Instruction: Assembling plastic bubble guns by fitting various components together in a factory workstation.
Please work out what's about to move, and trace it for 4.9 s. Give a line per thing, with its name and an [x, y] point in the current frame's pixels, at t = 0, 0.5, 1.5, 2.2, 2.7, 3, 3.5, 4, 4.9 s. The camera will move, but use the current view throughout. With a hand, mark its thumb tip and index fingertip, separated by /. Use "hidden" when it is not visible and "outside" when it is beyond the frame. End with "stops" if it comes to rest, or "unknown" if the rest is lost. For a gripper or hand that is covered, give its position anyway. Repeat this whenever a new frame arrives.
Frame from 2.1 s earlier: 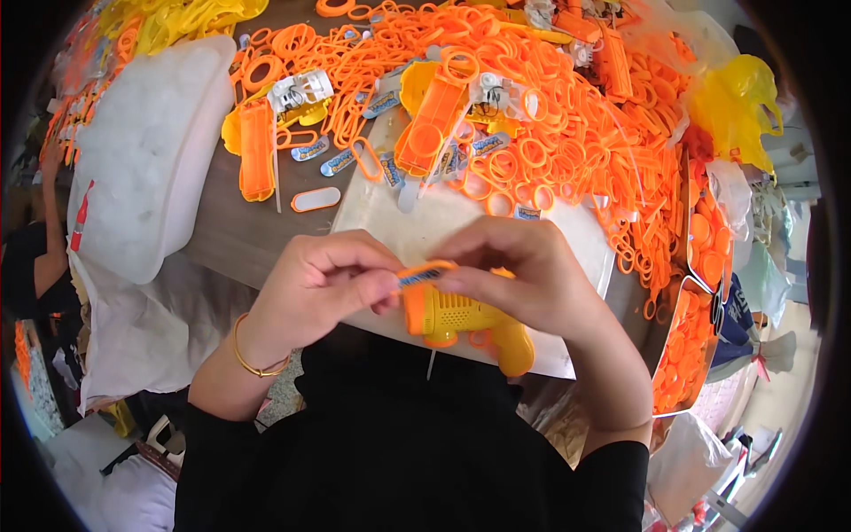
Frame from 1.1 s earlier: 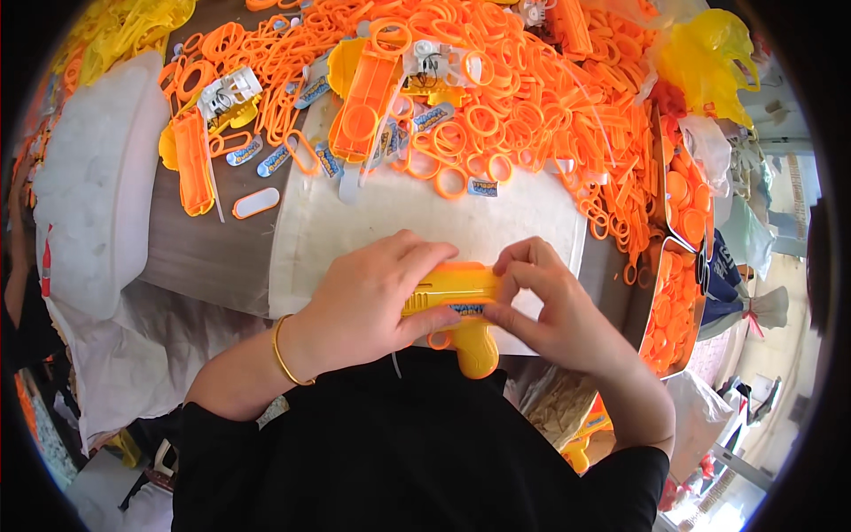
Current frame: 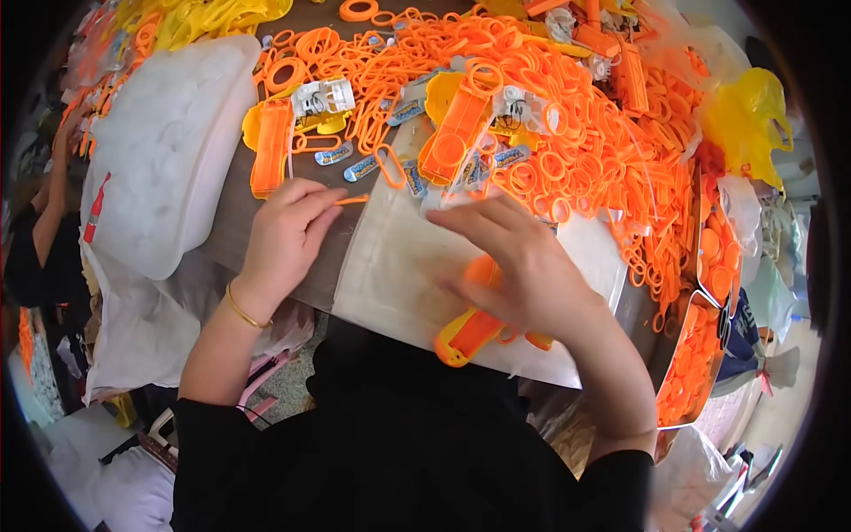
assembled yellow and orange bubble gun: [484, 303] [503, 293] [516, 306] hidden hidden hidden hidden hidden hidden
orange oval label plate: [348, 201] [493, 330] [517, 309] hidden hidden hidden hidden hidden hidden
bubble gun body with motor and orange battery holder: [281, 132] [281, 132] [281, 132] [281, 132] [281, 132] [303, 131] [463, 263] [466, 241] [466, 241]
left hand: [335, 217]/[342, 200] [461, 332]/[472, 332] [505, 308]/[512, 260] [480, 324]/[509, 287] [288, 118]/[290, 76] [309, 127]/[304, 84] [482, 257]/[501, 216] [191, 215]/[192, 187] [176, 168]/[176, 161]
right hand: [448, 275]/[439, 207] [514, 334]/[517, 310] [526, 323]/[541, 267] [659, 456]/[671, 446] [477, 244]/[483, 239] [428, 259]/[431, 252] [488, 342]/[480, 337] [454, 327]/[436, 324] [495, 273]/[496, 262]

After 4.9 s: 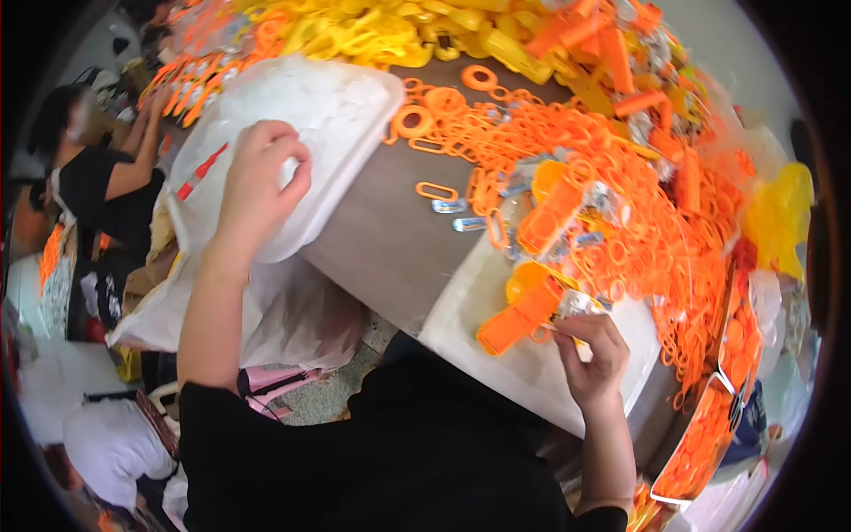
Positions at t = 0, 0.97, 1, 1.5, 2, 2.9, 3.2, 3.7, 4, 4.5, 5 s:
bubble gun body with motor and orange battery holder: [532, 306] [532, 306] [532, 306] [532, 306] [532, 306] [532, 306] [549, 320] stops
clear plastic bottle connector cap: hidden [548, 337] [548, 337] [556, 343] [572, 343] [575, 347] [565, 345] stops
left hand: [304, 167]/[308, 161] [527, 350]/[541, 326] [528, 351]/[542, 328] [535, 358]/[548, 334] [551, 349]/[564, 340] [542, 345]/[582, 303] [540, 349]/[577, 300] stops
right hand: [559, 330]/[564, 319] [548, 349]/[556, 340] [546, 349]/[555, 341] [545, 356]/[563, 333] [550, 366]/[573, 336] [571, 355]/[579, 355] [563, 364]/[565, 358] stops

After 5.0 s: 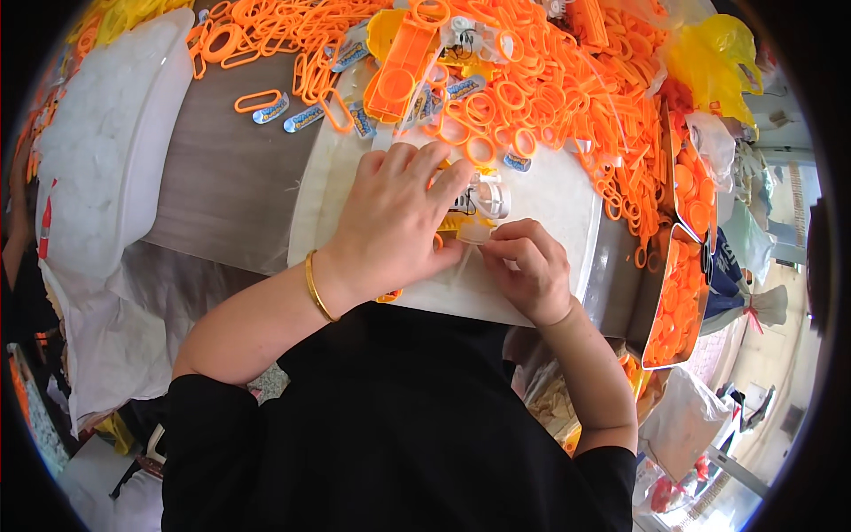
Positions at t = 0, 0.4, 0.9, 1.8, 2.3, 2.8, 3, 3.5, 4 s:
bubble gun body with motor and orange battery holder: [447, 207] [442, 209] [429, 205] [429, 190] [440, 220] [424, 201] stops
left hand: [445, 239]/[467, 171] [445, 240]/[466, 170] [427, 253]/[444, 212] [424, 239]/[446, 219] [443, 266]/[463, 244] outside outside outside [447, 207]/[493, 91]
right hand: [486, 248]/[491, 244] [488, 245]/[490, 240] [530, 224]/[528, 218] [537, 221]/[520, 221] [518, 128]/[524, 119] [526, 75]/[528, 73] [547, 124]/[547, 119] [540, 88]/[539, 79] [518, 122]/[492, 91]

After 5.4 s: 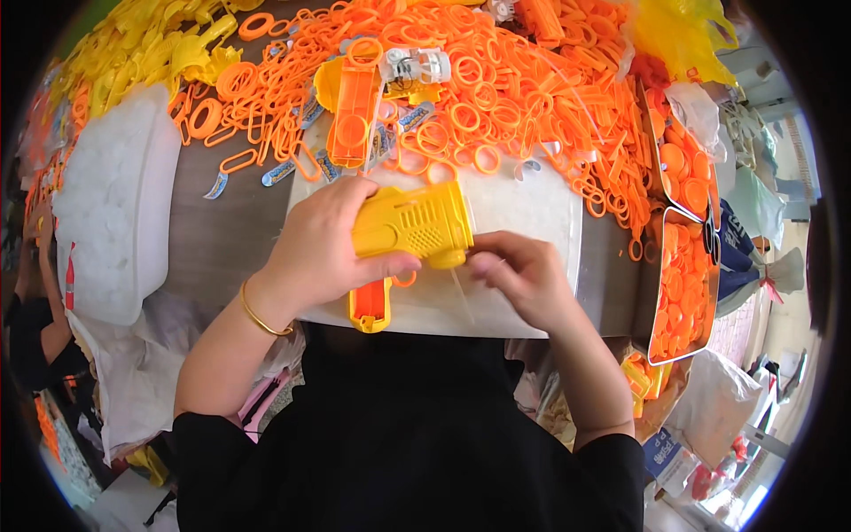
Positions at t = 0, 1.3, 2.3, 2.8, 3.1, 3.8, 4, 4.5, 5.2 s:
bubble gun body with motor and orange battery holder: [386, 255] [479, 301] [453, 333] [450, 343] [380, 253] [379, 202] [382, 212] [379, 190] [447, 327]
yellow gun shell half: [410, 226] [487, 290] [454, 310] [453, 326] [370, 247] [365, 214] [373, 230] [369, 206] [443, 320]
wide orange nozzle ring: hidden hidden hidden hidden hidden hidden hidden [576, 90] [486, 280]
left hand: [419, 269]/[386, 199] [463, 331]/[456, 245] [435, 367]/[426, 279] [443, 377]/[449, 288] [371, 286]/[412, 206] [339, 206]/[369, 170] [351, 229]/[375, 174] [353, 226]/[377, 145] [469, 360]/[457, 268]
right hand: [459, 264]/[456, 267] [489, 330]/[513, 244] [467, 351]/[481, 315] [480, 360]/[498, 330] [508, 220]/[523, 213] [600, 1]/[606, 14] outside/[604, 6] [571, 71]/[573, 81] [473, 305]/[463, 233]

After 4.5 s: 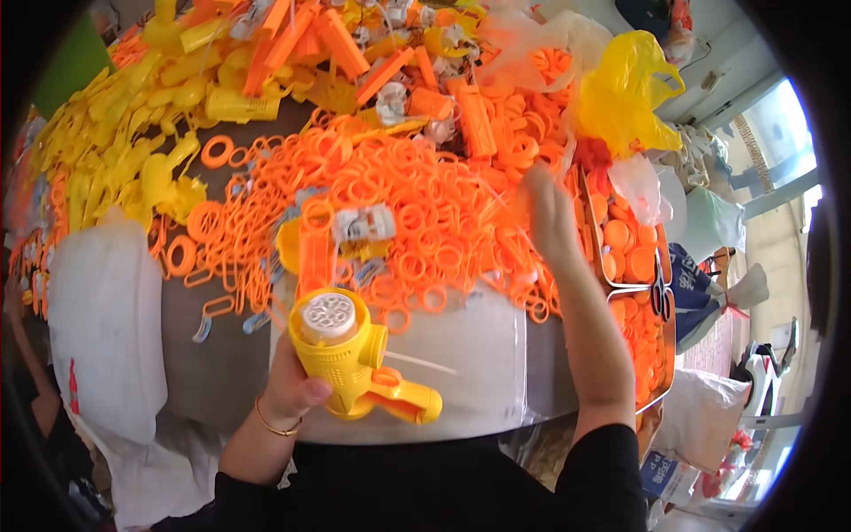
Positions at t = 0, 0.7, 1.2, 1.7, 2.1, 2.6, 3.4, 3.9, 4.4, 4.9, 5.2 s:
bubble gun body with motor and orange battery holder: [346, 362] [413, 442] [406, 435] [399, 472] [401, 468] [343, 431] [385, 419] [357, 428] [399, 413] stops
yellow gun shell half: [339, 371] [410, 440] [404, 433] [385, 471] [389, 465] [335, 435] [376, 419] [340, 431] [369, 411] [360, 407] [361, 407]
wide orange nozzle ring: [516, 206] [438, 415] [421, 403] [405, 422] [412, 434] [340, 400] [384, 383] [325, 392] [358, 395] stops
small orange collar ring: hidden hidden hidden hidden [438, 293] [436, 365] [407, 415] [360, 415] hidden hidden hidden
left hand: [330, 395]/[339, 308] [434, 465]/[415, 402] [430, 442]/[409, 382] [396, 461]/[396, 382] [422, 507]/[408, 398] [372, 450]/[330, 368] [417, 442]/[368, 350] [385, 444]/[288, 382] [443, 438]/[441, 398] stops
right hand: [510, 188]/[513, 195] [428, 439]/[417, 377] [418, 389]/[417, 367] [391, 463]/[424, 416] [440, 316]/[442, 299] [439, 376]/[437, 358] [414, 416]/[409, 406] [415, 480]/[396, 434] [601, 328]/[613, 321] [632, 318]/[636, 307] [635, 316]/[640, 309]

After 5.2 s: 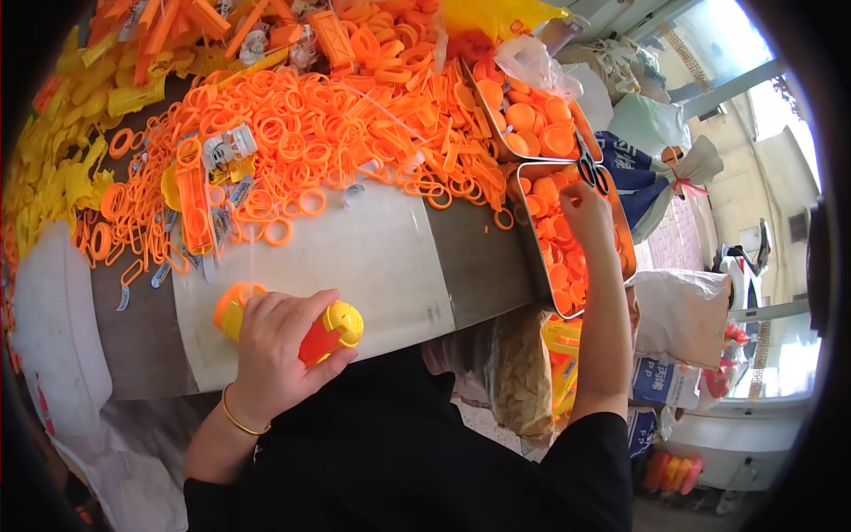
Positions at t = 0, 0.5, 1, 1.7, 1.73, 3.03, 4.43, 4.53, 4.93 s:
bubble gun body with motor and orange battery holder: [282, 323] [280, 325] [278, 324] [283, 313] [282, 315] [296, 310] [298, 330] [290, 320] [296, 323]
yellow gun shell half: [242, 323] [239, 324] [238, 322] [249, 317] [248, 317] [294, 326] [299, 333] [289, 317] [292, 321]
wide orange nozzle ring: [237, 303] [235, 305] [234, 306] [234, 298] [233, 298] hidden [249, 374] [247, 372] hidden
small orange collar ring: hidden hidden hidden [258, 286] [257, 285] hidden [282, 373] [274, 369] hidden
small orange handle cap: hidden hidden hidden [379, 264] [378, 272] [362, 259] [369, 340] [358, 336] [346, 367]
small orange trim piece: hidden hidden hidden hidden hidden hidden [388, 138] [396, 130] [299, 243]
left hand: [353, 350]/[331, 297] [351, 358]/[326, 304] [354, 355]/[328, 300] [373, 334]/[348, 265] [373, 330]/[348, 260] [324, 352]/[279, 269] [328, 319]/[320, 244] [309, 329]/[289, 245] [295, 355]/[252, 275]
right hand: [565, 195]/[569, 188] [569, 223]/[573, 217] [562, 215]/[564, 211] [422, 258]/[429, 252] [390, 278]/[396, 272] [514, 149]/[520, 140] [387, 146]/[390, 130] [396, 139]/[402, 123] [317, 253]/[309, 243]

